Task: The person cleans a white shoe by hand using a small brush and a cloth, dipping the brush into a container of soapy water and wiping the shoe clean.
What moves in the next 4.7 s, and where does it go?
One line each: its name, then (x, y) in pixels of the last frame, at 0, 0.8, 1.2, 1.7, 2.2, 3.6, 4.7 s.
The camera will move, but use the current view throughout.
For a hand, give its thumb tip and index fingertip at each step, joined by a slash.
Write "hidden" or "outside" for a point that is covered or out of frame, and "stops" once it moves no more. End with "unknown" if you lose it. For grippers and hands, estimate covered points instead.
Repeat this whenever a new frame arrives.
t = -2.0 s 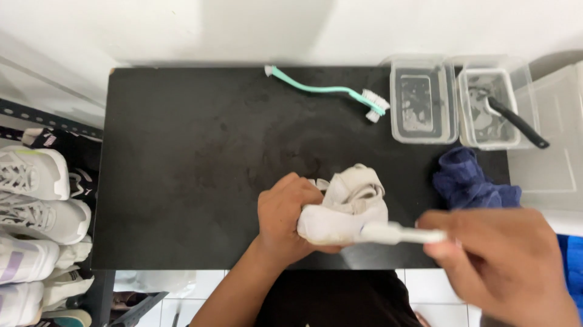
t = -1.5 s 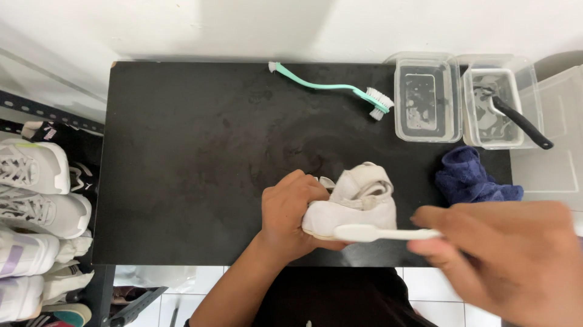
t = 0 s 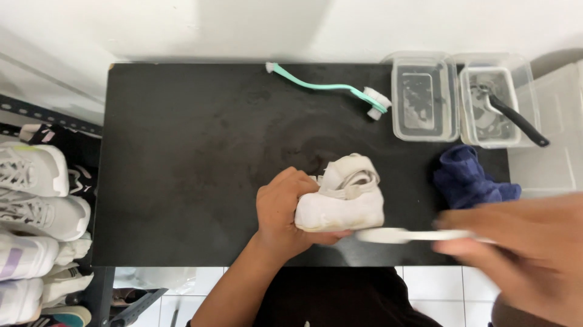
white strap shoe: (341, 197) (328, 219) (322, 215) (333, 207) (329, 207) (327, 198) (324, 182)
white and green toothbrush: (455, 235) (530, 146) (554, 140) (518, 127) (500, 119) stops
black-handled brush: (512, 116) (512, 116) (512, 116) (512, 116) (505, 107) (541, 146) (463, 193)
left hand: (348, 235)/(320, 194) (322, 208)/(312, 218) (317, 199)/(311, 203) (332, 205)/(322, 196) (326, 205)/(321, 198) (323, 211)/(320, 206) (345, 209)/(316, 184)
right hand: (444, 247)/(439, 228) (521, 156)/(519, 149) (539, 146)/(534, 136) (519, 151)/(533, 141) (524, 107)/(535, 114) (551, 160)/(552, 147) (459, 202)/(447, 206)

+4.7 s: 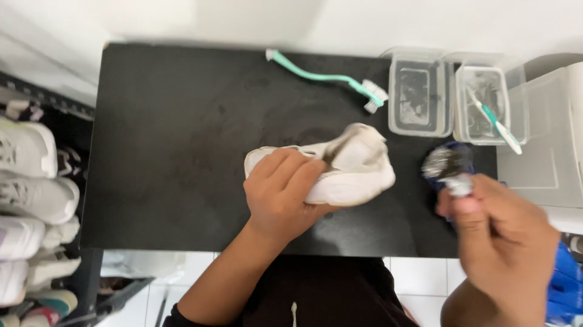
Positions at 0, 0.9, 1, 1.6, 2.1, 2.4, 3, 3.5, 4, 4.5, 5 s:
white strap shoe: (328, 169) (324, 160) (326, 157) (317, 157) (319, 153) (319, 152) (325, 157) (334, 165) (331, 163) (334, 163) (325, 160)
black-handled brush: (461, 188) (415, 215) (423, 180) (412, 196) (406, 204) (411, 190) (410, 196) (412, 201) (414, 198) (413, 189) (413, 195)
left hand: (348, 196)/(319, 172) (341, 166)/(324, 174) (343, 168)/(324, 175) (344, 163)/(319, 180) (357, 176)/(319, 175) (360, 178)/(319, 175) (346, 166)/(322, 174) (340, 170)/(323, 178) (350, 173)/(324, 177) (350, 176)/(324, 177) (353, 176)/(322, 175)
right hand: (459, 195)/(446, 199) (426, 212)/(419, 184) (429, 202)/(422, 173) (415, 208)/(414, 181) (413, 214)/(410, 190) (418, 206)/(415, 179) (421, 200)/(414, 177) (424, 207)/(420, 182) (423, 209)/(421, 185) (426, 200)/(422, 175) (421, 211)/(417, 185)

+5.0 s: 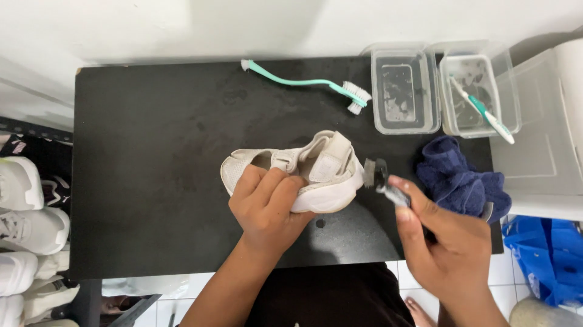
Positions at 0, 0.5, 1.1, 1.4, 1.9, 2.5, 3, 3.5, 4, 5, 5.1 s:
white strap shoe: (299, 173) (297, 168) (295, 167) (296, 167) (300, 171) (302, 168) (306, 169) (311, 175) (300, 173) (260, 183) (250, 183)
black-handled brush: (398, 196) (392, 205) (381, 219) (376, 224) (388, 218) (395, 189) (399, 188) (439, 162) (486, 116) (483, 108) (483, 108)
dark blue cloth: (462, 180) (462, 180) (462, 180) (462, 180) (462, 180) (462, 180) (462, 180) (462, 180) (462, 180) (311, 125) (291, 127)
left hand: (328, 188)/(299, 187) (334, 186)/(299, 186) (320, 173)/(296, 192) (335, 189)/(298, 188) (330, 184)/(298, 189) (331, 183)/(299, 188) (334, 182)/(301, 189) (310, 181)/(300, 187) (309, 187)/(290, 178) (278, 190)/(258, 180) (275, 190)/(257, 181)
right hand: (404, 215)/(399, 188) (399, 214)/(400, 189) (390, 225)/(389, 199) (386, 224)/(386, 200) (397, 220)/(394, 193) (399, 209)/(393, 183) (402, 210)/(397, 183) (444, 177)/(448, 155) (486, 120)/(498, 110) (314, 151)/(299, 127) (295, 158)/(278, 135)

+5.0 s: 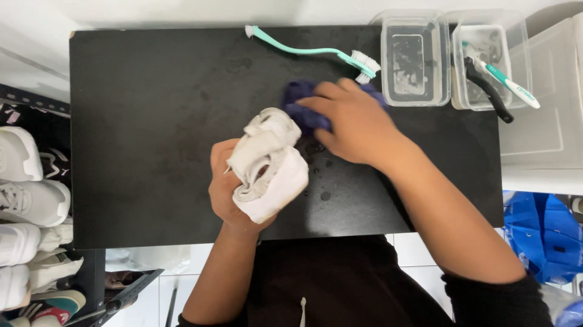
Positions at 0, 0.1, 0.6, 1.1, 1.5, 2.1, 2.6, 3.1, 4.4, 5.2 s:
white strap shoe: (268, 165) (257, 166) (213, 194) (237, 185) (269, 176) (295, 160) (298, 176) (326, 172) (337, 167) (310, 150)
dark blue cloth: (323, 104) (303, 106) (439, 182) (377, 183) (541, 153) (400, 170) (420, 147) (518, 211) (445, 165) (432, 167)
left hand: (287, 173)/(266, 163) (283, 173)/(264, 164) (272, 164)/(263, 162) (290, 174)/(280, 177) (278, 177)/(271, 186) (312, 165)/(286, 169) (310, 178)/(285, 184) (334, 192)/(325, 172) (350, 206)/(330, 176) (354, 191)/(341, 159)
right hand: (320, 135)/(305, 110) (301, 143)/(284, 118) (415, 213)/(396, 193) (326, 217)/(321, 186) (521, 170)/(543, 151) (369, 201)/(365, 176) (401, 170)/(405, 148) (519, 200)/(525, 191) (429, 172)/(433, 140) (422, 183)/(417, 154)

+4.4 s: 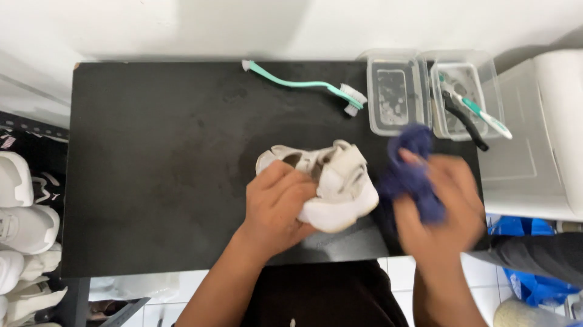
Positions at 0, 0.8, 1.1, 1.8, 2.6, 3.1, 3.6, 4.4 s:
white strap shoe: (322, 183) (298, 168) (300, 176) (303, 173) (300, 174) (306, 182) (302, 171) (301, 191)
dark blue cloth: (412, 180) (406, 183) (431, 195) (434, 191) stops
left hand: (334, 220)/(315, 192) (341, 208)/(328, 177) (346, 231)/(327, 201) (255, 204)/(248, 143) (257, 206)/(251, 172) (267, 215)/(261, 176) (262, 205)/(251, 186) (241, 182)/(263, 168)
right hand: (408, 188)/(410, 159) (404, 200)/(398, 172) (432, 208)/(433, 185) (436, 199)/(435, 182) (437, 198)/(436, 184) (435, 198)/(437, 182) (438, 198)/(436, 183) (437, 195)/(445, 176)

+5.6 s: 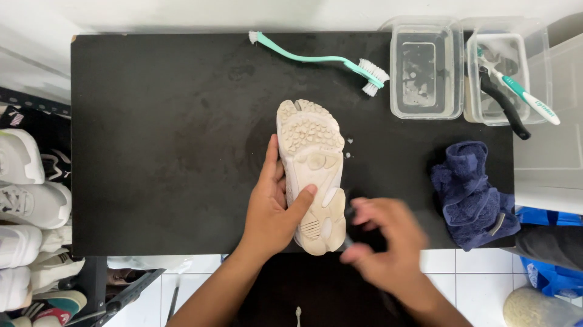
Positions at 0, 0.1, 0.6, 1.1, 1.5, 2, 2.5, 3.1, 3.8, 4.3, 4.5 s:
white strap shoe: (312, 174) (314, 176) (319, 184) (321, 188) (323, 189) (320, 186) (320, 188) (294, 166) (300, 167) (297, 185) (299, 191)
white and green toothbrush: (517, 89) (517, 89) (517, 89) (522, 87) (549, 106) (550, 119) (549, 140) (500, 142) (424, 146) (429, 148) (422, 150)
left hand: (312, 189)/(272, 138) (313, 190)/(273, 140) (317, 197)/(281, 143) (317, 201)/(286, 143) (318, 201)/(286, 145) (313, 197)/(284, 142) (310, 194)/(285, 145) (294, 185)/(276, 157) (305, 186)/(241, 141) (278, 208)/(258, 146) (280, 219)/(263, 139)
right hand: (350, 250)/(359, 216) (400, 203)/(404, 196) (511, 149)/(519, 144) (531, 100)/(542, 99) (565, 116)/(563, 99) (563, 131)/(560, 120) (555, 152)/(546, 145) (509, 160)/(504, 149) (433, 162)/(428, 144) (437, 164)/(428, 149) (434, 162)/(423, 150)

